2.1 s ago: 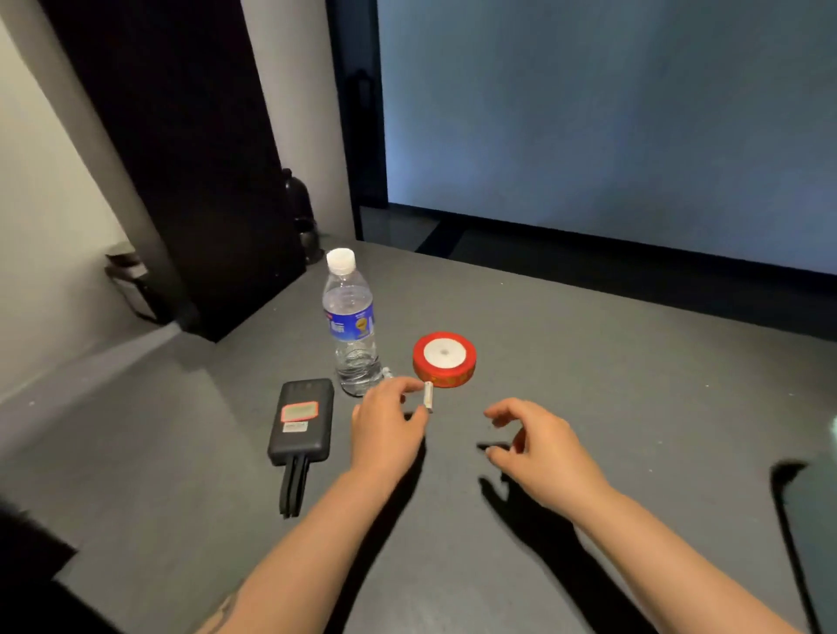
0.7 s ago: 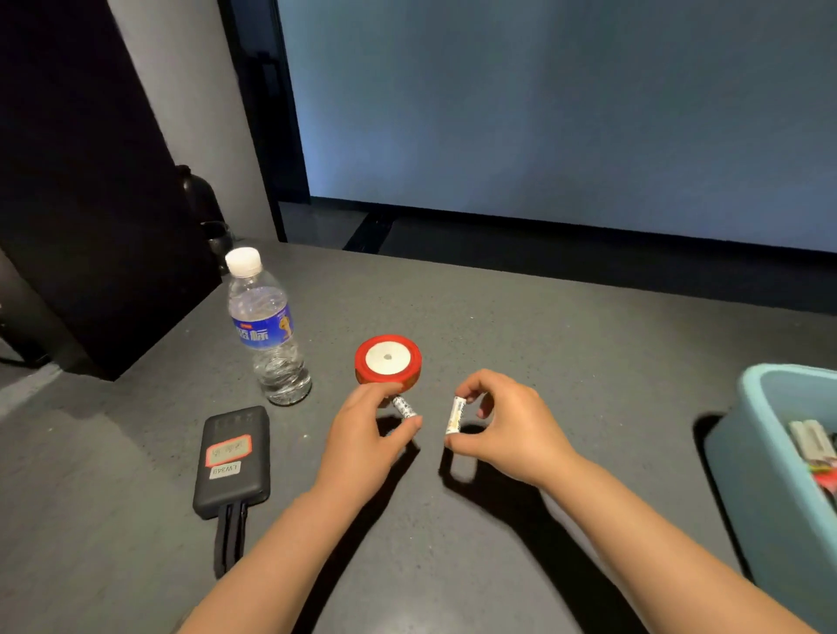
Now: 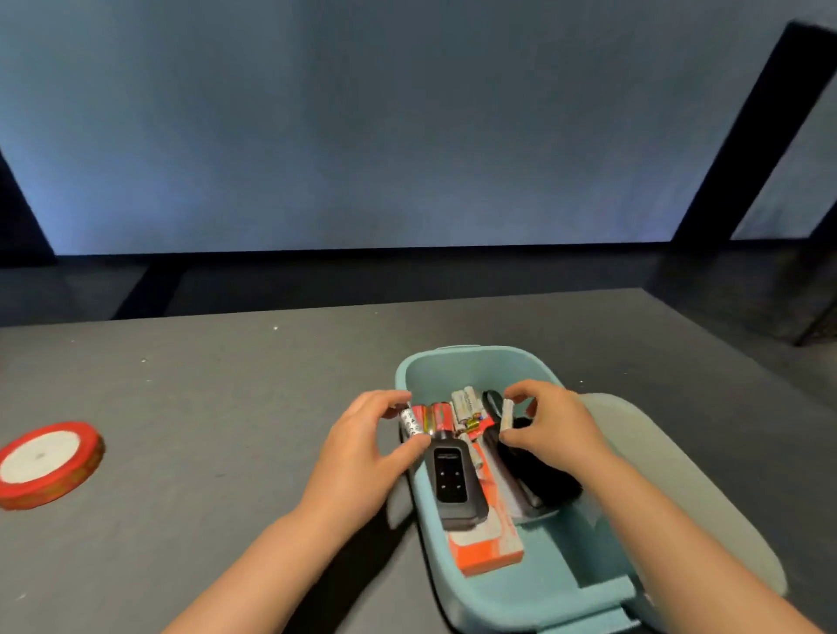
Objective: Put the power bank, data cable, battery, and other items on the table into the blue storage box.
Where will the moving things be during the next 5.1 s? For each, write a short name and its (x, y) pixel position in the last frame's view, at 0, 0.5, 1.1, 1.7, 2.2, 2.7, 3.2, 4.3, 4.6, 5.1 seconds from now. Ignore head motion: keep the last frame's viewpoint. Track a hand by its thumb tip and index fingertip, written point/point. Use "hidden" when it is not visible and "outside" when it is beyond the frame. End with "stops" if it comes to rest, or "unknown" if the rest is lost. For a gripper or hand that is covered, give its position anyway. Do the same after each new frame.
white AA battery: (506, 416) (486, 404) hidden hidden hidden hidden hidden hidden hidden hidden
red ribbon spool: (43, 463) (43, 463) (43, 463) (26, 464) (50, 459) (439, 436) (499, 413) (507, 418) stops
dark gray power bank with stickers: outside outside outside outside outside (280, 485) (448, 427) (571, 544) (564, 559) (555, 555)
cream lid with blue handle: (680, 490) (680, 490) (680, 490) (680, 490) (680, 490) (680, 490) (680, 490) (680, 490) (680, 490) (666, 509)
left hand: (428, 440)/(418, 400) (462, 416)/(458, 391) (209, 466)/(198, 436) outside outside (316, 512)/(287, 410) (472, 458)/(446, 361) (569, 587)/(591, 492) (564, 558)/(574, 477) (484, 436)/(463, 440)
right hand: (501, 435)/(502, 395) (484, 418)/(477, 393) (223, 454)/(200, 425) outside/(58, 417) (2, 519)/(80, 408) (407, 489)/(460, 380) (478, 447)/(507, 381) (596, 428)/(590, 406) (588, 436)/(578, 415) (628, 485)/(631, 466)

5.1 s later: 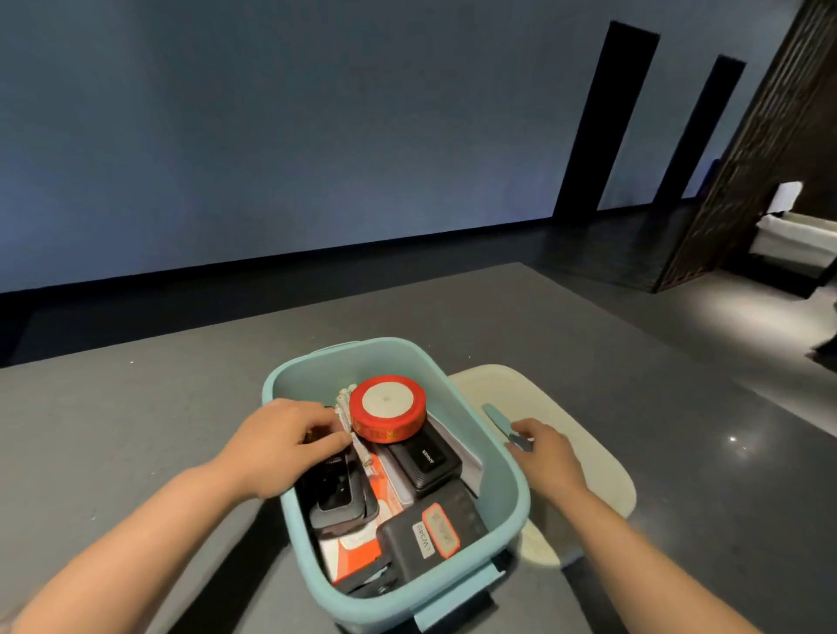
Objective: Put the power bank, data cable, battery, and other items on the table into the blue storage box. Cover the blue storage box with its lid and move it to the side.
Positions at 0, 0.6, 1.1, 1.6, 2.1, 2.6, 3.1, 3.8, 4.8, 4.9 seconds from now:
blue storage box: (395, 481) (381, 490) (351, 531) outside outside outside outside (299, 626) (331, 629) (336, 624)
cream lid with blue handle: (543, 457) (565, 451) (509, 374) (354, 505) (336, 495) (332, 497) (355, 504) (352, 510) (354, 499) (347, 494)
left hand: (353, 433)/(339, 441) (305, 451)/(278, 494) (352, 551)/(328, 592) (182, 489)/(200, 472) (406, 487)/(418, 434) (415, 504)/(425, 446) (226, 465)/(218, 418) (222, 472)/(217, 445) (267, 433)/(239, 394) (251, 439)/(221, 400)
right hand: (508, 445)/(511, 426) (541, 421)/(552, 418) (504, 339)/(503, 321) (339, 464)/(332, 443) (456, 526)/(507, 470) (467, 539)/(485, 506) (294, 524)/(329, 437) (285, 512)/(312, 435) (459, 492)/(503, 449) (451, 474)/(487, 432)

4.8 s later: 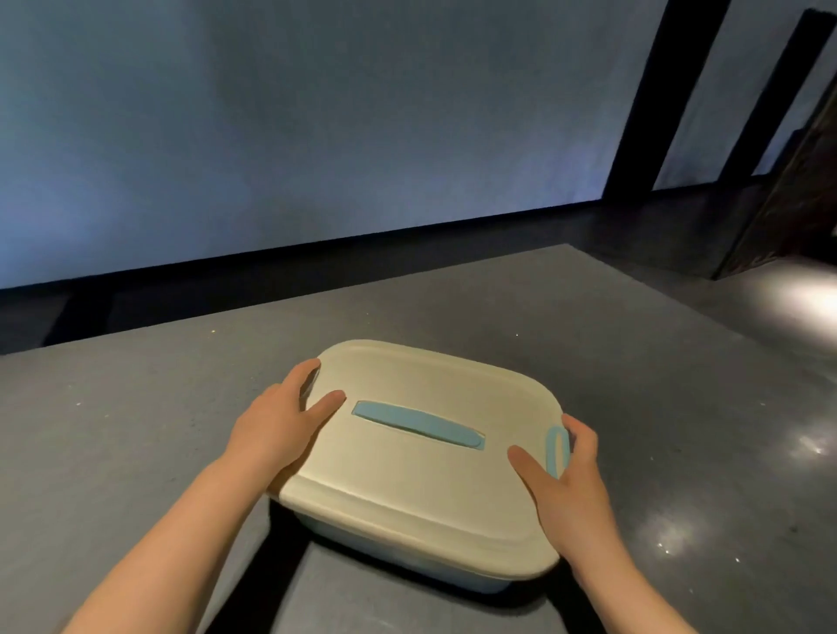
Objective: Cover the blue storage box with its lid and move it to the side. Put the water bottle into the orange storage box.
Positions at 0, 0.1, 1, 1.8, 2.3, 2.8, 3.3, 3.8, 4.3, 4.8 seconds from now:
blue storage box: (399, 556) (403, 552) (163, 591) (163, 591) (163, 591) hidden hidden hidden hidden hidden
cream lid with blue handle: (418, 447) (413, 443) (228, 447) (228, 447) (228, 447) hidden hidden hidden hidden hidden
left hand: (342, 388)/(315, 355) (329, 392)/(301, 359) outside outside outside unknown
right hand: (514, 448)/(556, 413) (506, 431)/(541, 397) (166, 483)/(169, 418) outside outside unknown

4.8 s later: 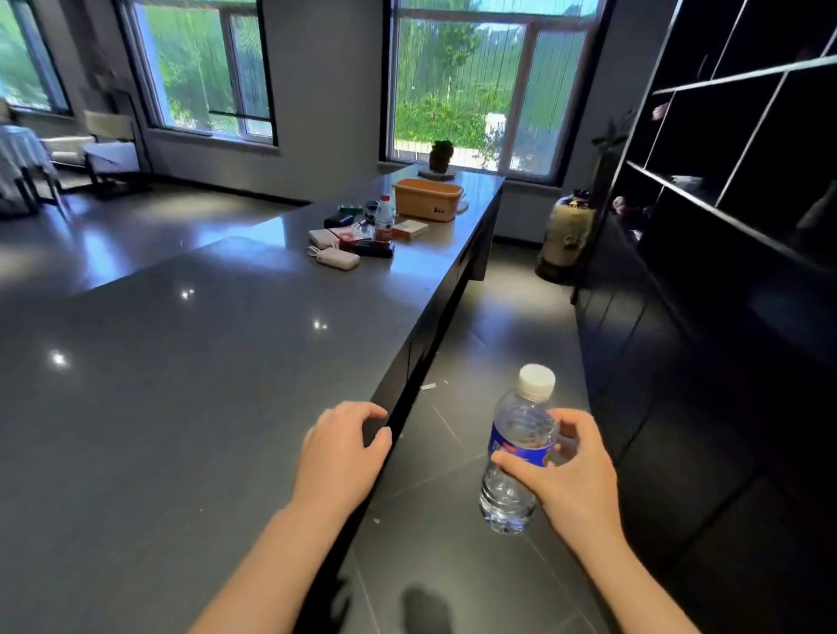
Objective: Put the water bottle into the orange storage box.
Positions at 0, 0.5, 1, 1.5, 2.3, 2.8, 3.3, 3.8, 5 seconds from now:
water bottle with blue label and white cap: (519, 451) (538, 300) (520, 240) (515, 209) (483, 153) (451, 164) (444, 184) (458, 158) (458, 158)
water bottle with red label and red cap: (383, 220) (383, 220) (383, 220) (383, 220) (383, 220) (383, 220) (383, 220) (383, 220) (424, 156)
left hand: (384, 424)/(388, 409) (458, 294)/(455, 288) (467, 247)/(465, 244) (469, 212)/(468, 211) (447, 184)/(441, 179) (429, 189)/(419, 184) (425, 187)/(418, 183) (417, 189)/(410, 184) (415, 188)/(410, 182)
right hand: (492, 463)/(536, 422) (521, 309)/(544, 285) (511, 247)/(525, 229) (507, 213)/(519, 200) (482, 152)/(485, 147) (439, 171)/(437, 167) (422, 198)/(413, 187) (417, 183)/(411, 178) (427, 149)/(421, 145)

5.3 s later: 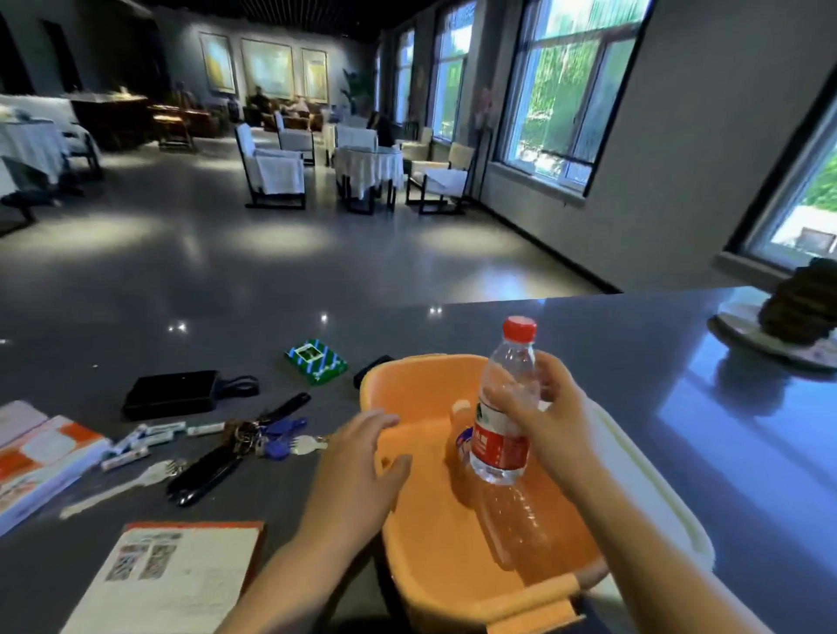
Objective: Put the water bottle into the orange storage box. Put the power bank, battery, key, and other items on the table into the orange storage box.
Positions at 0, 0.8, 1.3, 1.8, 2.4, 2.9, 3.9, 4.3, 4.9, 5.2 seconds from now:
water bottle with red label and red cap: (505, 405) (427, 421) (423, 427) (367, 448) stops
orange storage box: (477, 490) (477, 490) (477, 490) (472, 471) (446, 458) stops
white and orange carton with QR codes: (167, 579) (167, 579) (167, 579) (167, 579) (167, 579) (167, 579) (407, 384) (457, 480) (452, 489) (452, 489)
left hand: (410, 447)/(402, 407) (395, 443)/(388, 403) (389, 432)/(385, 402) (364, 416)/(381, 396) (419, 507)/(419, 490) (216, 532)/(224, 499) (311, 437)/(325, 416) (391, 432)/(389, 417) (372, 448)/(375, 435) (249, 525)/(250, 497)
right hand: (488, 382)/(510, 355) (434, 405)/(448, 432) (438, 420)/(441, 434) (371, 572)/(391, 553) (539, 558)/(539, 542) (314, 527)/(304, 526) (399, 434)/(404, 335) (461, 512)/(431, 443) (426, 477)/(411, 440) (302, 482)/(282, 450)

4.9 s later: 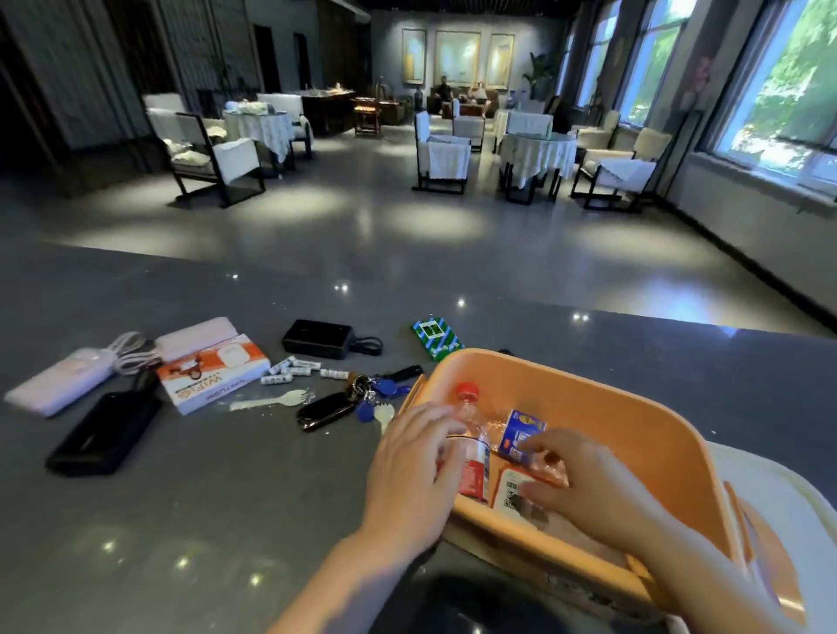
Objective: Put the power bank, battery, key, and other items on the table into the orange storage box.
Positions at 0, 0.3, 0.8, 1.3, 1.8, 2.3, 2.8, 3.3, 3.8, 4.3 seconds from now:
pink power bank with sticker: (61, 382) (61, 382) (61, 382) (68, 363) (66, 394) (63, 402) (391, 387) (513, 414) (600, 421) (590, 493)
glossy black power bank: (105, 431) (105, 431) (105, 431) (105, 431) (119, 425) (171, 403) (532, 432) (565, 512) (611, 527) (611, 527)
left hand: (464, 436)/(472, 425) (344, 465)/(350, 442) (162, 428)/(154, 398) (81, 378)/(66, 360) (84, 413)/(44, 383) (80, 425)/(52, 387) (413, 441)/(387, 354) (530, 471)/(505, 376) (630, 476)/(593, 392) (482, 415)/(478, 382)
right hand: (517, 487)/(510, 443) (392, 444)/(381, 409) (244, 417)/(234, 392) (178, 389)/(177, 373) (73, 433)/(150, 372) (138, 438)/(190, 358) (508, 473)/(521, 361) (557, 533)/(529, 472) (605, 429)/(579, 406) (574, 540)/(587, 448)

